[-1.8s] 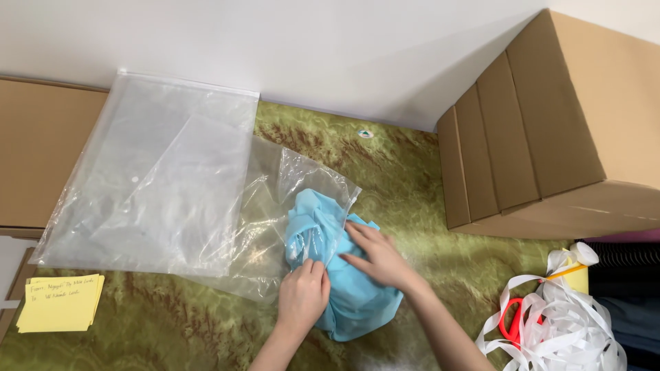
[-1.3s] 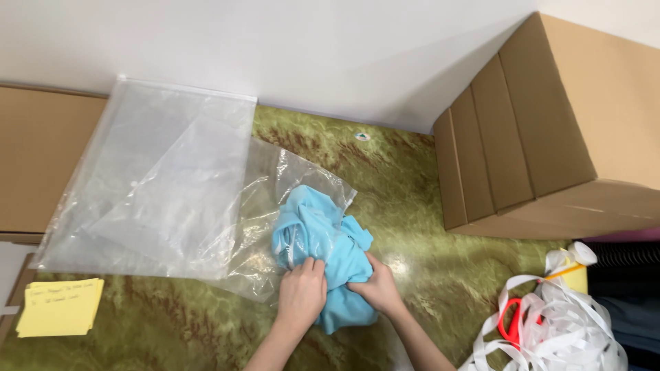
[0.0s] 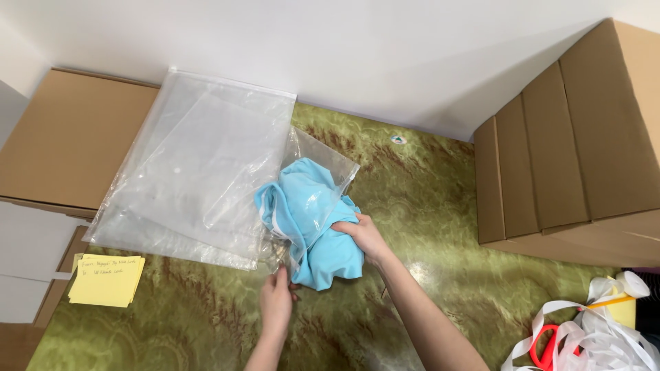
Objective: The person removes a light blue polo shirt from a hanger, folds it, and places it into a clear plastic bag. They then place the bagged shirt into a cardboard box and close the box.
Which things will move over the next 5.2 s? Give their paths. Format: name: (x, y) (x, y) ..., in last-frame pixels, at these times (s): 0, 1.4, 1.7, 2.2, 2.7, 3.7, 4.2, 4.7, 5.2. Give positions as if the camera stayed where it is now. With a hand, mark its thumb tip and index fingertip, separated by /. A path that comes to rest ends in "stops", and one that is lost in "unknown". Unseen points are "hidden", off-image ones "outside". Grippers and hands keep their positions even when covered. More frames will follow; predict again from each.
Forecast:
light blue polo shirt: (311, 224) (260, 212) (219, 211) (179, 193) (187, 196) (281, 205) (285, 220) (289, 223) (288, 229)
clear plastic zip bag: (253, 191) (245, 204) (236, 215) (230, 215) (240, 215) (303, 254) (302, 268) (316, 261) (316, 276)
left hand: (283, 269)/(294, 277) (317, 273)/(317, 267) (325, 274)/(327, 275) (317, 292)/(308, 284) (312, 290)/(309, 286) (369, 347)/(370, 362) (406, 334)/(408, 354) (309, 360)/outside outside
right hand: (332, 227)/(331, 221) (268, 250)/(286, 197) (224, 248)/(238, 192) (223, 230)/(219, 198) (352, 182)/(349, 187) (410, 311)/(402, 331) (407, 335)/(421, 358) (431, 304)/(446, 326) (437, 306)/(451, 332)

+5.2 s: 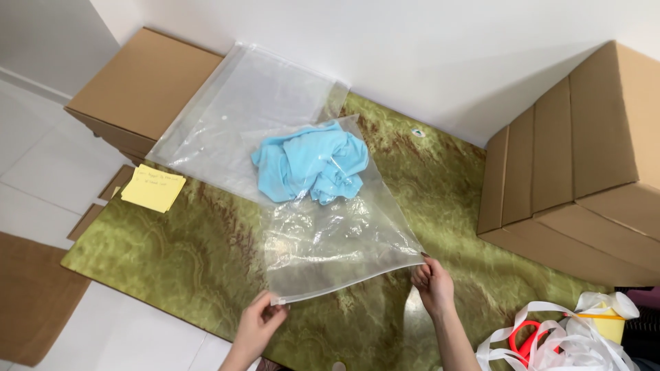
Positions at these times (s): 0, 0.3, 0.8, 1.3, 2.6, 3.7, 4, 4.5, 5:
clear plastic zip bag: (325, 208) (325, 210) (319, 203) (309, 184) (311, 162) (317, 176) stops
left hand: (287, 312)/(284, 315) (283, 292)/(262, 258) (263, 266)/(280, 261) (245, 211)/(256, 218) (236, 181)/(236, 169) (253, 209)/(257, 211) (273, 204)/(246, 176) (308, 154)/(302, 133) (308, 162)/(304, 142)
right hand: (424, 257)/(432, 278) (425, 256)/(431, 269) (436, 242)/(436, 260) (397, 252)/(382, 204) (379, 155)/(385, 171) (392, 189)/(389, 196) (387, 186)/(411, 170) (312, 151)/(321, 131) (313, 161)/(319, 141)

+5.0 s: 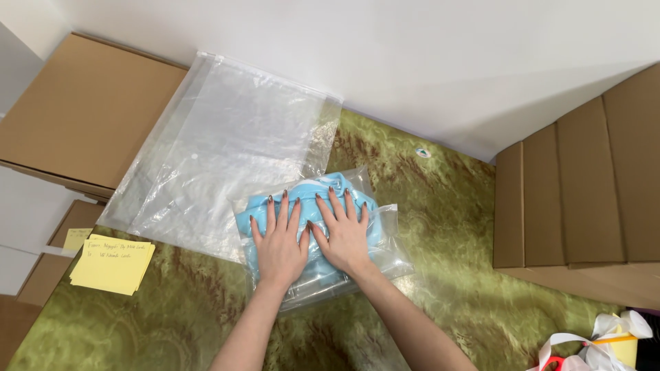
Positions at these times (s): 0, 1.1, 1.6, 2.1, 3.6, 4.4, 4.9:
light blue polo shirt: (309, 229) (308, 229) (308, 226) (310, 229) (311, 245) (332, 356) (331, 349)
clear plastic zip bag: (318, 239) (314, 239) (310, 238) (314, 245) (315, 257) (333, 340) (329, 338)
left hand: (307, 229)/(299, 202) (307, 230)/(292, 203) (306, 231)/(289, 204) (289, 242)/(272, 213) (252, 325)/(256, 310) (264, 301)/(255, 289) (263, 338)/(263, 338)
right hand: (312, 225)/(317, 198) (326, 231)/(338, 200) (347, 236)/(360, 207) (363, 238)/(376, 212) (396, 296)/(396, 294) (410, 284)/(412, 273) (400, 322)/(398, 318)

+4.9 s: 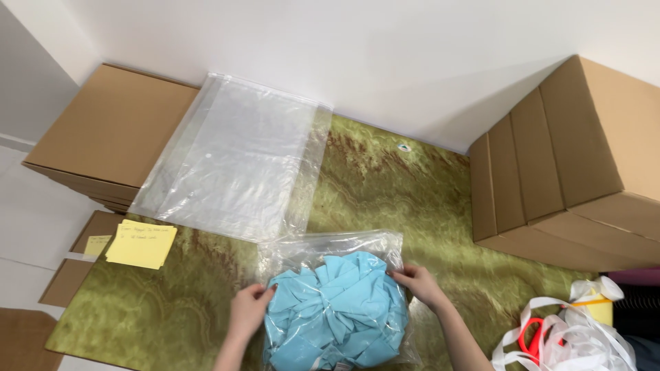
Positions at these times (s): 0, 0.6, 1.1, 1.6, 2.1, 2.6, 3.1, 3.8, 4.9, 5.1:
light blue polo shirt: (334, 311) (273, 265) (230, 240) stops
clear plastic zip bag: (332, 301) (275, 255) (234, 234) (236, 229) stops
left hand: (275, 291)/(275, 294) (200, 214)/(200, 228) (216, 215)/(196, 197) (249, 222)/(227, 200) (351, 305)/(345, 268) outside outside outside outside outside
right hand: (391, 274)/(390, 276) (338, 238)/(345, 249) (271, 228)/(291, 204) (314, 235)/(327, 214) (392, 303)/(409, 280) outside outside outside unknown

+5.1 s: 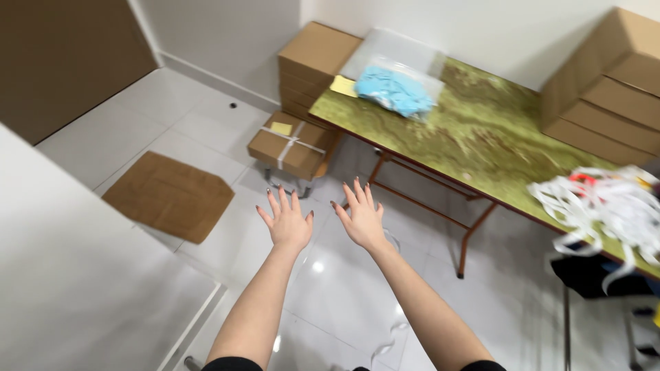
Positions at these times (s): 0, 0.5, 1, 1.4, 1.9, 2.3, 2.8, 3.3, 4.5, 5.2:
flat brown cardboard box: (320, 48) (320, 48) (320, 48) (320, 48) (320, 48) (320, 48) (323, 43) (308, 45) outside outside
left hand: (311, 214)/(293, 195) (261, 162)/(240, 151) (257, 97)/(245, 85) (278, 65)/(272, 55) (289, 36)/(284, 26) (293, 39)/(292, 30) (296, 45)/(287, 50) (276, 34)/(277, 43) outside outside
right hand: (334, 203)/(344, 186) (281, 144)/(287, 131) (278, 81)/(287, 71) (292, 54)/(303, 47) (307, 29)/(317, 24) (314, 34)/(326, 34) (328, 44)/(345, 53) (318, 49)/(332, 61) outside/(318, 2) outside/(322, 2)

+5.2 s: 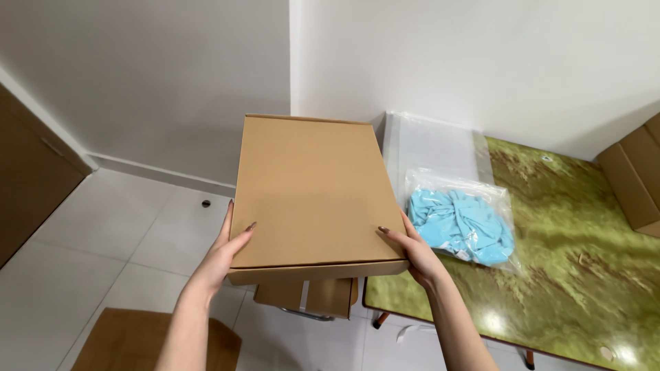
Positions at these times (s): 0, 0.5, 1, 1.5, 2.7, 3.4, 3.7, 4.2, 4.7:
flat brown cardboard box: (315, 192) (301, 223) (327, 303) outside outside outside outside hidden outside
left hand: (253, 230)/(229, 203) (234, 287)/(205, 252) outside outside unknown
right hand: (379, 226)/(397, 205) (378, 261)/(395, 230) (450, 339)/(435, 275) outside unknown

